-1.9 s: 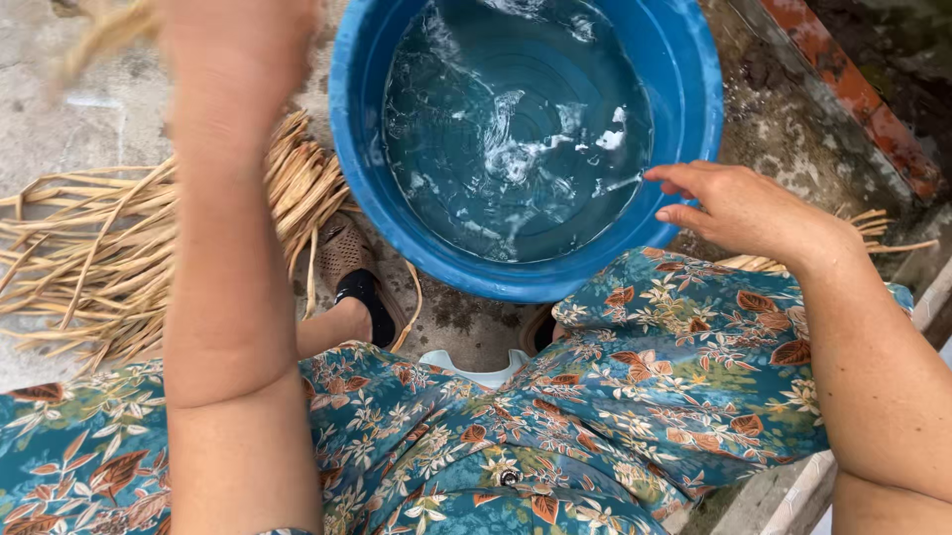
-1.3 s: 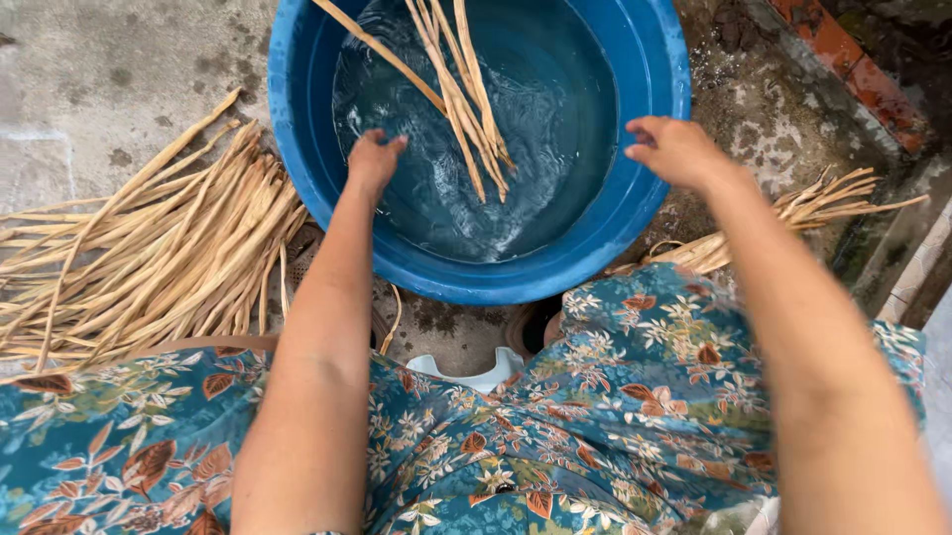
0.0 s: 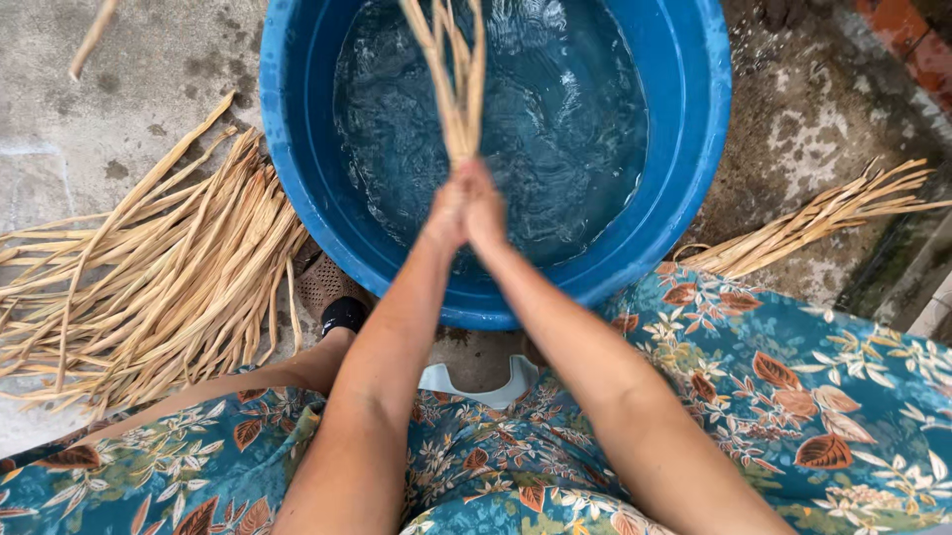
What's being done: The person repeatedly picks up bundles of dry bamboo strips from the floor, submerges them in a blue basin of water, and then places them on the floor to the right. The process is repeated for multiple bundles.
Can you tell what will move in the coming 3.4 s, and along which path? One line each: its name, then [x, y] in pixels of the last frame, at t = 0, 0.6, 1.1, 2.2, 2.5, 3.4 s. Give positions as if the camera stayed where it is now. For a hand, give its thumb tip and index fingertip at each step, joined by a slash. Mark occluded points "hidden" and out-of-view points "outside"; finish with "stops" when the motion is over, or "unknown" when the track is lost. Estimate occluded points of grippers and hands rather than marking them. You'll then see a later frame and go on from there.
bundle of dry tan strips: [458, 97] [487, 113] [488, 110] [508, 147] [462, 148] [511, 178]
left hand: [465, 139]/[489, 152] [451, 139]/[457, 146] [478, 135]/[515, 142] [489, 153]/[507, 172] [457, 127]/[502, 140] [516, 221]/[505, 201]
right hand: [467, 152]/[468, 133] [527, 145]/[521, 135] [492, 139]/[492, 132] [485, 140]/[490, 148] [468, 131]/[499, 108] [492, 132]/[510, 118]

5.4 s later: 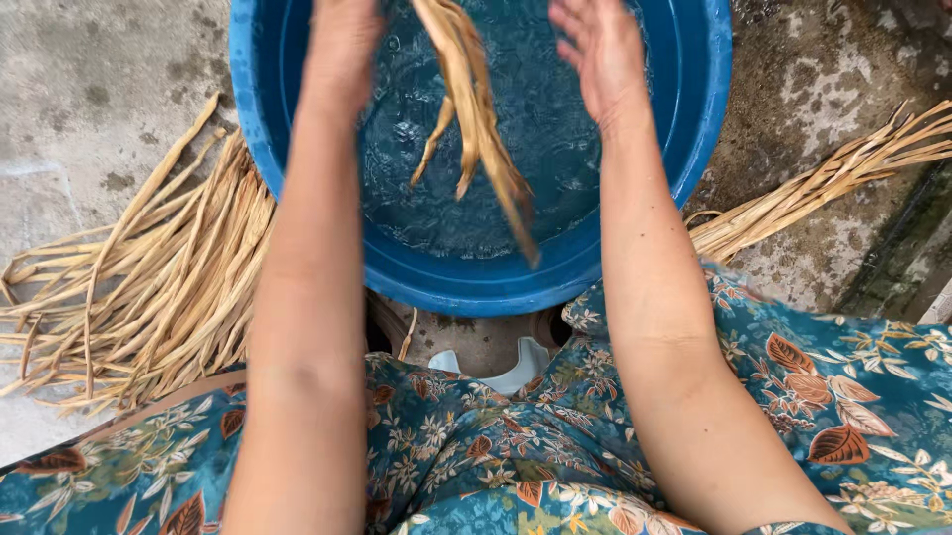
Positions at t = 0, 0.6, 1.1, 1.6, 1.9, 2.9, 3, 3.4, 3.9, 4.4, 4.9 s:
bundle of dry tan strips: [464, 82] [418, 91] [444, 124] [446, 132] [447, 112] [502, 64] [504, 72] [406, 78] [486, 16] [452, 105] [483, 153]
left hand: outside [439, 124]/[434, 125] [489, 208]/[475, 204] [484, 217]/[478, 207] [483, 210]/[489, 185] [477, 157]/[468, 158] [488, 161]/[474, 160] [407, 103]/[410, 101] [376, 102]/[381, 114] [460, 167]/[463, 164] [336, 61]/[346, 66]
right hand: outside [468, 146]/[464, 149] [456, 205]/[458, 197] [459, 212]/[464, 208] [460, 185]/[459, 187] [493, 161]/[492, 155] [438, 199]/[441, 188] [431, 250]/[454, 241] [549, 115]/[551, 116] [419, 232]/[426, 227] [637, 236]/[636, 225]

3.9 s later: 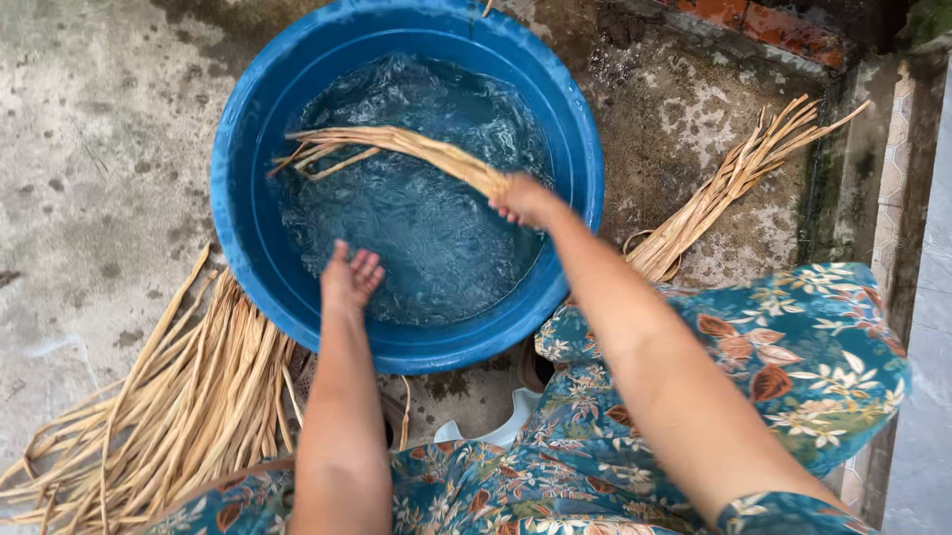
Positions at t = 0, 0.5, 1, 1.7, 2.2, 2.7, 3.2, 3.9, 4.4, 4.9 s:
bundle of dry tan strips: [409, 144] [404, 215] [428, 245] [601, 241] [688, 240] hidden hidden hidden hidden hidden
bundle of dry tan strips: hidden hidden hidden hidden hidden hidden hidden hidden [150, 344] [258, 284]
left hand: [337, 229]/[346, 238] [423, 263]/[426, 260] [299, 207]/[308, 209] [315, 222]/[322, 222] [315, 256]/[320, 252] [246, 235]/[248, 227] [210, 361]/[187, 362] [273, 368]/[236, 360] [173, 348]/[146, 350] unknown
right hand: [482, 202]/[485, 202] [399, 328]/[405, 322] [557, 273]/[558, 266] unknown

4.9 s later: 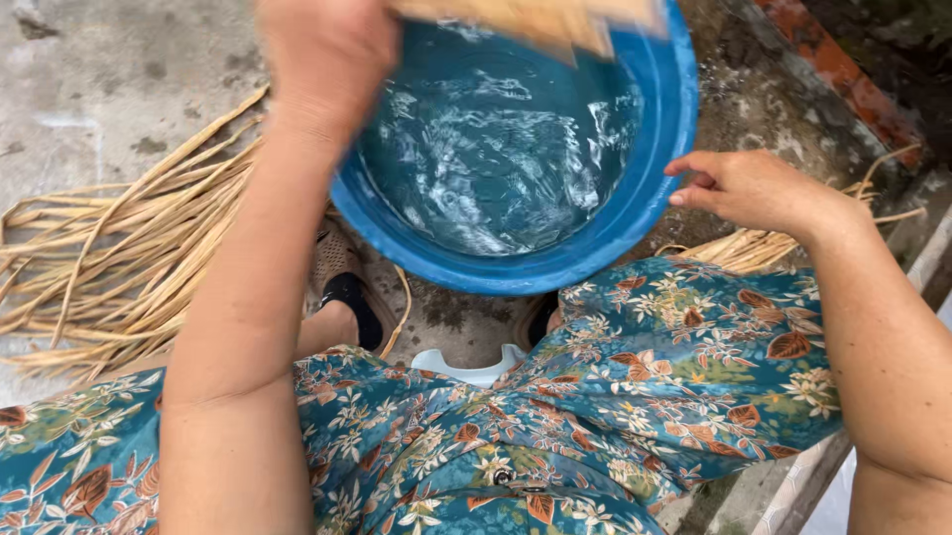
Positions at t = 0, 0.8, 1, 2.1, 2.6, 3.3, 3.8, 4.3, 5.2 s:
bundle of dry tan strips: [307, 141] [494, 119] [475, 129] [489, 121] [478, 131] [454, 110] [510, 131] [443, 123] [503, 161]
right hand: [674, 200]/[673, 170] [483, 167]/[491, 157] [479, 185]/[478, 183] [488, 132]/[502, 117] [474, 166]/[477, 153] [444, 160]/[452, 128] [498, 126]/[490, 140] [436, 122]/[443, 106] [504, 129]/[501, 137]

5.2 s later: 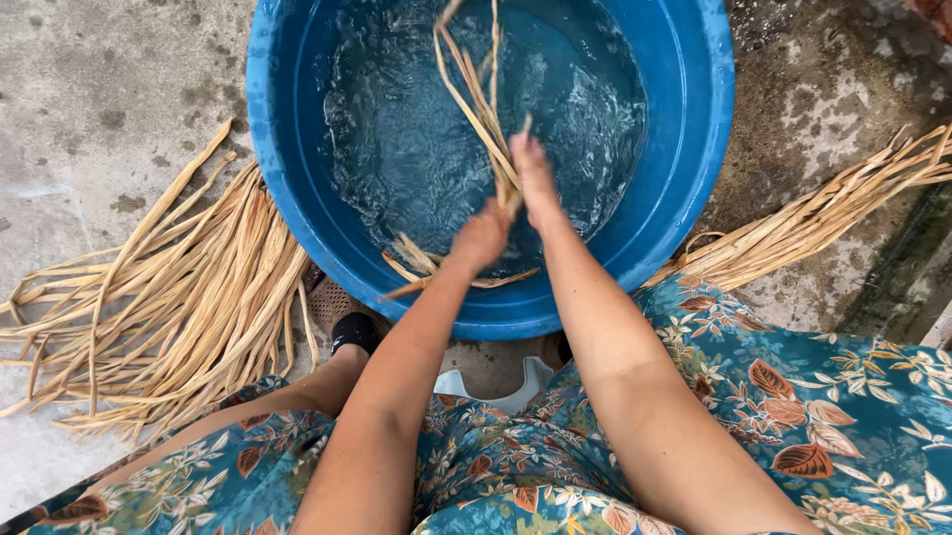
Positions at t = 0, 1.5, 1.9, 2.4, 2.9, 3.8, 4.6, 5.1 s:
bundle of dry tan strips: [501, 163] [475, 113] [465, 120] [461, 138] [456, 150] [466, 84] [452, 68] [507, 131]
left hand: [516, 209]/[508, 203] [391, 2]/outside [460, 144]/[473, 156] [483, 190]/[479, 187] [485, 199]/[479, 211] [506, 199]/[497, 229] [449, 171]/[445, 178] [428, 212]/[435, 208]
right hand: [498, 124]/[498, 126] [619, 16]/[572, 11] [452, 160]/[446, 166] [457, 238]/[452, 241] [448, 227]/[453, 233] [453, 137]/[451, 139] [458, 70]/[423, 101] [648, 52]/[591, 58]

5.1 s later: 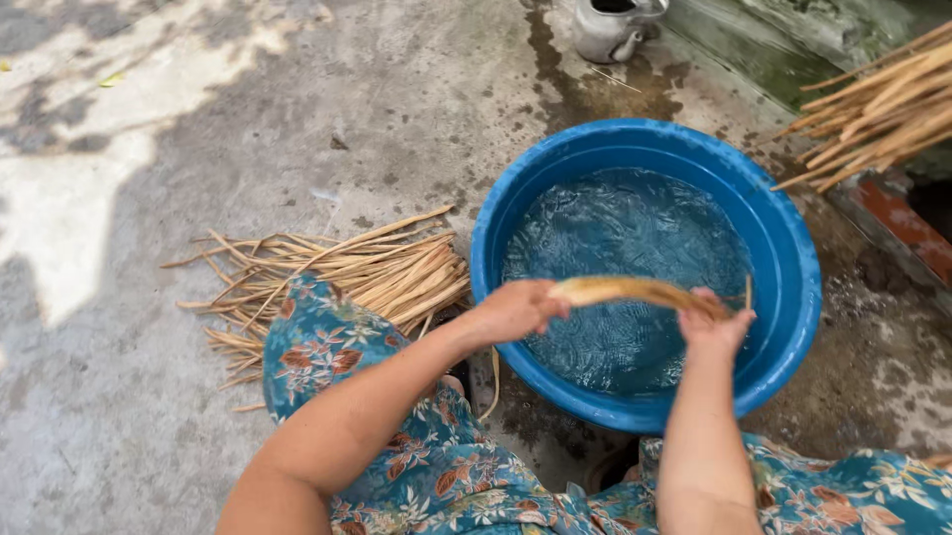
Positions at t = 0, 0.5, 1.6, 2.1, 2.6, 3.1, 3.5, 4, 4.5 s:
bundle of dry tan strips: [640, 290] [624, 292] [626, 276] [578, 257] [852, 321] [866, 468] [872, 533] hidden hidden
left hand: [569, 308]/[570, 313] [570, 371]/[551, 386] [569, 320]/[560, 327] [565, 270]/[560, 278] [537, 254]/[549, 268] [535, 263]/[541, 269] [526, 273]/[530, 276] [513, 244]/[518, 244] [359, 215]/[361, 216]
right hand: [762, 295]/[714, 284] [608, 275]/[609, 282] [615, 336]/[606, 339] [560, 353]/[574, 362] outside outside [810, 514]/[792, 524] [749, 495]/[761, 531] [807, 359]/[827, 366]

